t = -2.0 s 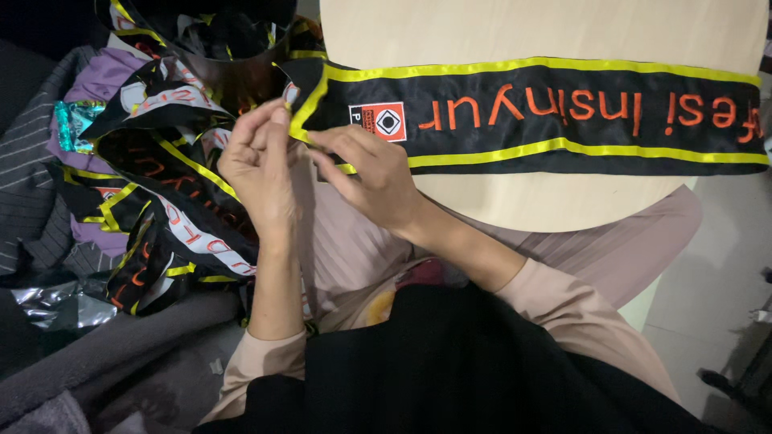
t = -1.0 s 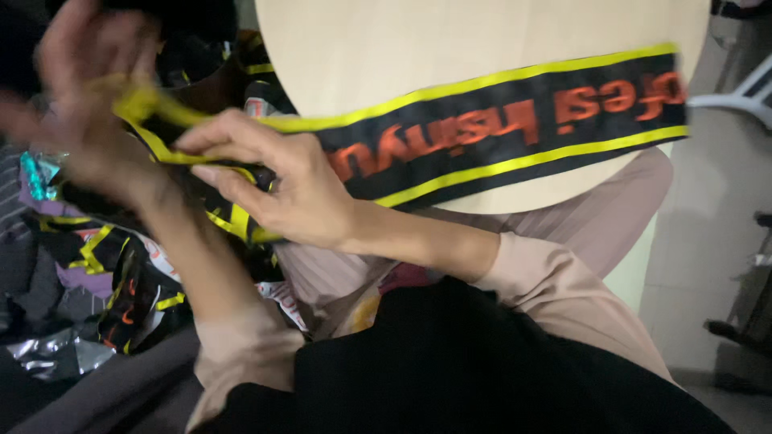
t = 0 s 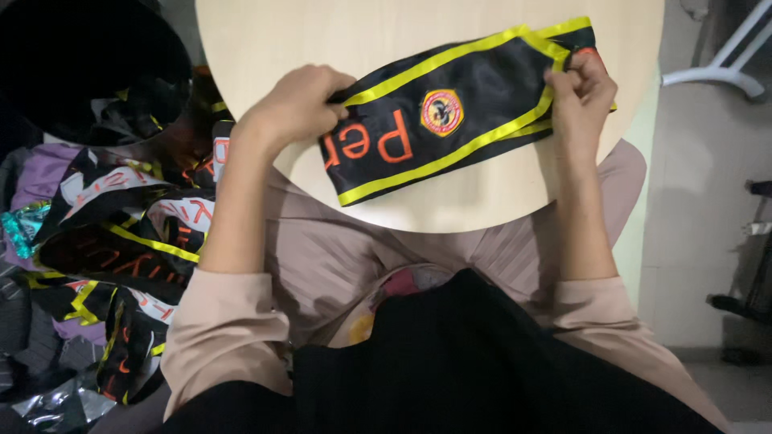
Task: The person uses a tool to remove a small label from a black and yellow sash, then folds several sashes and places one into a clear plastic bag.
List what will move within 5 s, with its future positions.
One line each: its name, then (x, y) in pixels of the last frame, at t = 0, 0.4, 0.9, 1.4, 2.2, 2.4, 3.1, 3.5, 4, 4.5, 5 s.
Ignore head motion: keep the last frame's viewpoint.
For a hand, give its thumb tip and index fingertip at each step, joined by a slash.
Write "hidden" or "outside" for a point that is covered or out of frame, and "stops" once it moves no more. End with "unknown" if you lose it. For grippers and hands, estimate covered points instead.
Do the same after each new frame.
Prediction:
black and yellow sash with orange lettering: (458, 115) (457, 116) (452, 115) (459, 120) (460, 117) (460, 122) (463, 112) (459, 116) (550, 74) (534, 100) (534, 110)
left hand: (335, 115)/(348, 114) (319, 144)/(323, 125) (398, 183)/(363, 106) (345, 138)/(322, 125) (322, 124)/(319, 133) (327, 144)/(346, 130) (421, 197)/(421, 169) (351, 182)/(291, 146) (529, 115)/(531, 61) (503, 166)/(520, 98) (494, 147)/(519, 123)
right hand: (555, 71)/(561, 78) (536, 87)/(546, 98) (542, 93)/(550, 103) (543, 95)/(552, 104) (543, 94)/(551, 103) (543, 97)/(549, 102) (443, 163)/(439, 123) (421, 199)/(442, 123) (508, 128)/(503, 140) (505, 143)/(507, 112) (580, 151)/(572, 133)

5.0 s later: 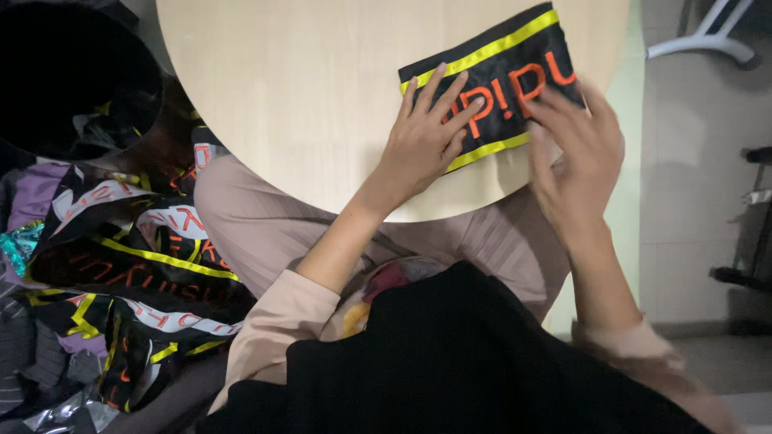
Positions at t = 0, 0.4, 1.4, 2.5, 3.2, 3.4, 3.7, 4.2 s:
black and yellow sash with orange lettering: (495, 87) (477, 97) (484, 74) (419, 66) (423, 75) (423, 70) (419, 61) (428, 49)
stack of clear plastic bags: hidden hidden hidden hidden hidden outside outside (169, 5)
left hand: (463, 128)/(485, 102) (446, 104)/(408, 64) (404, 84)/(422, 69) (289, 16)/outside unknown
right hand: (539, 124)/(530, 106) (520, 101)/(524, 80) (504, 101)/(527, 25) (457, 69)/(457, 54) (452, 79)/(457, 55) (458, 71)/(458, 51) (459, 63)/(457, 49) (463, 60)/(465, 42)

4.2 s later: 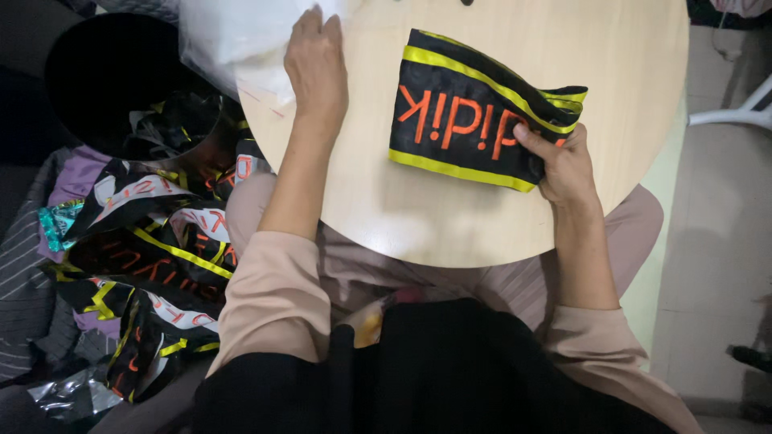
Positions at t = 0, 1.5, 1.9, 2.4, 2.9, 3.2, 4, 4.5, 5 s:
black and yellow sash with orange lettering: (482, 115) (607, 140) (676, 143) (561, 142) (586, 154) (554, 154) (475, 196) (468, 214) (488, 183)
clear plastic bag: hidden (413, 153) (421, 130) (419, 127) (416, 102) (413, 99) (397, 102) (390, 107) (422, 102)
stack of clear plastic bags: (247, 42) (262, 70) stops
left hand: (332, 37)/(331, 30) (341, 129)/(347, 128) (376, 120)/(343, 75) (394, 108)/(402, 96) (460, 152)/(457, 149) (432, 146)/(457, 130) (437, 122)/(442, 126) (457, 124)/(459, 142) (473, 167)/(469, 161)
right hand: (515, 130)/(520, 113) (620, 184)/(646, 158) (681, 193)/(727, 174) (580, 188)/(604, 157) (603, 196)/(629, 178) (576, 191)/(595, 178) (526, 264)/(499, 220) (507, 260)/(474, 222) (518, 224)/(507, 201)

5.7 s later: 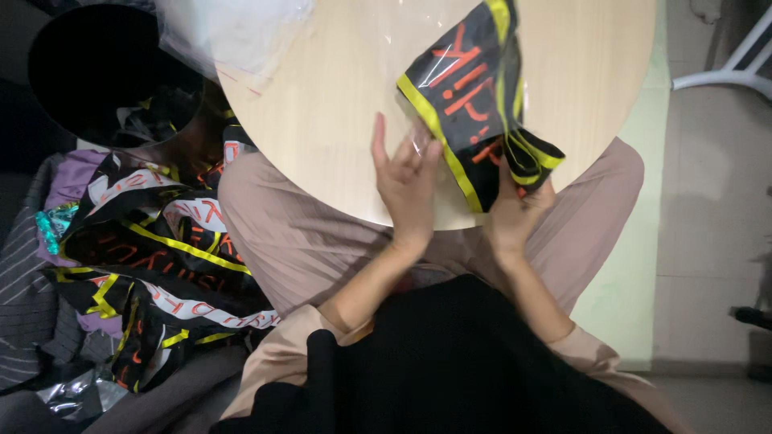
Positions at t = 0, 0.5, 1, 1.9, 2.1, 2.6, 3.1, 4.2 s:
black and yellow sash with orange lettering: (476, 106) (477, 106) (453, 91) (421, 89) (420, 87) (418, 82) (418, 79) (524, 58)
clear plastic bag: (440, 72) (449, 88) (456, 97) (421, 100) (421, 98) (418, 86) (418, 79) (524, 58)
left hand: (428, 147)/(372, 114) (440, 117)/(404, 96) (456, 135)/(432, 105) (377, 174)/(375, 157) (382, 173)/(392, 145) (372, 151)/(379, 149) (362, 129)/(362, 130) (325, 91)/(299, 53)
right hand: (503, 156)/(513, 147) (500, 148)/(506, 143) (466, 148)/(459, 142) (427, 183)/(424, 171) (420, 211)/(411, 178) (471, 194)/(453, 150) (471, 108)/(469, 119) (582, 79)/(591, 74)

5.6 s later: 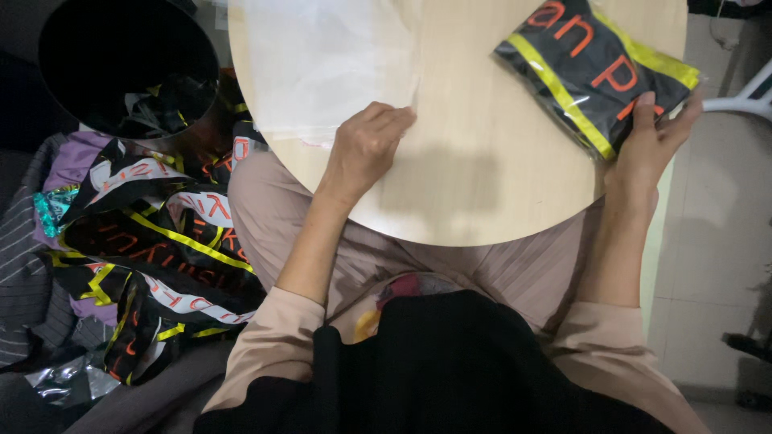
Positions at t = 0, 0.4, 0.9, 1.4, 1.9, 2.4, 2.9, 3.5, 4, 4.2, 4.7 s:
black and yellow sash with orange lettering: (597, 72) (646, 49) (651, 38) (640, 38) stops
clear plastic bag: (597, 72) (646, 49) (651, 38) (640, 38) stops
stack of clear plastic bags: (326, 66) (339, 60) (352, 50) (327, 71) (317, 82) (289, 98) stops
black and yellow sash with white backing: hidden hidden hidden hidden (239, 149) (239, 149) (238, 130) (233, 139) (200, 133) (175, 114) (300, 117)
round black bin: (130, 70) (130, 70) (130, 70) (130, 70) (130, 70) (130, 70) (130, 70) (130, 70) (95, 92) (62, 97) (107, 89)
left hand: (394, 118)/(410, 118) (401, 125)/(420, 107) (403, 122)/(410, 102) (403, 118)/(406, 116) (375, 122)/(383, 117) (220, 186)/(217, 180) (255, 156)/(251, 146) (241, 142)/(229, 123) (168, 122)/(173, 125) (151, 90)/(166, 98) (153, 106)/(30, 64)
right hand: (650, 97)/(694, 89) (684, 71)/(717, 68) (672, 29)/(733, 31) (647, 46)/(758, 34) (425, 115)/(415, 87) (407, 123)/(397, 105) (410, 125)/(399, 107) (374, 146)/(352, 127) (354, 158)/(344, 134) (353, 161)/(342, 126) (376, 120)/(370, 122)

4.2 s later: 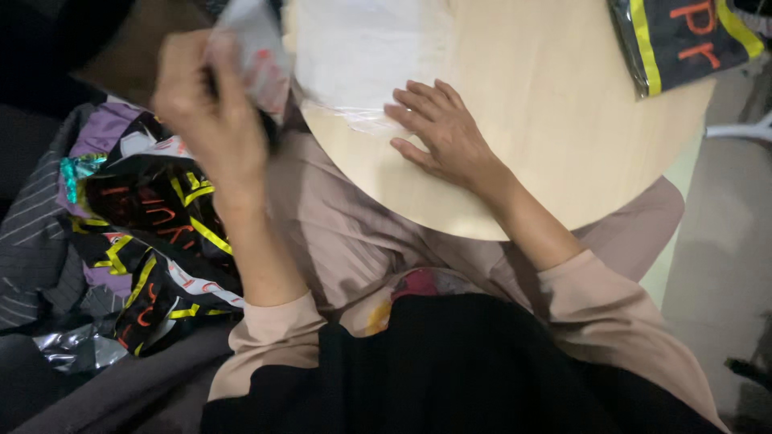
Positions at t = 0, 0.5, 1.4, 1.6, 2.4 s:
black and yellow sash with white backing: (256, 60) (355, 86) (450, 86) (463, 74) (524, 134)
round black bin: (133, 42) (155, 50) (172, 41) stops
left hand: (229, 38)/(235, 51) (198, 71)/(90, 15) (356, 116)/(332, 71) (372, 85)/(351, 105) (412, 149)/(400, 101)
right hand: (392, 141)/(386, 104) (424, 99)/(418, 101) (562, 80)/(597, 34) (501, 123)/(521, 65) outside

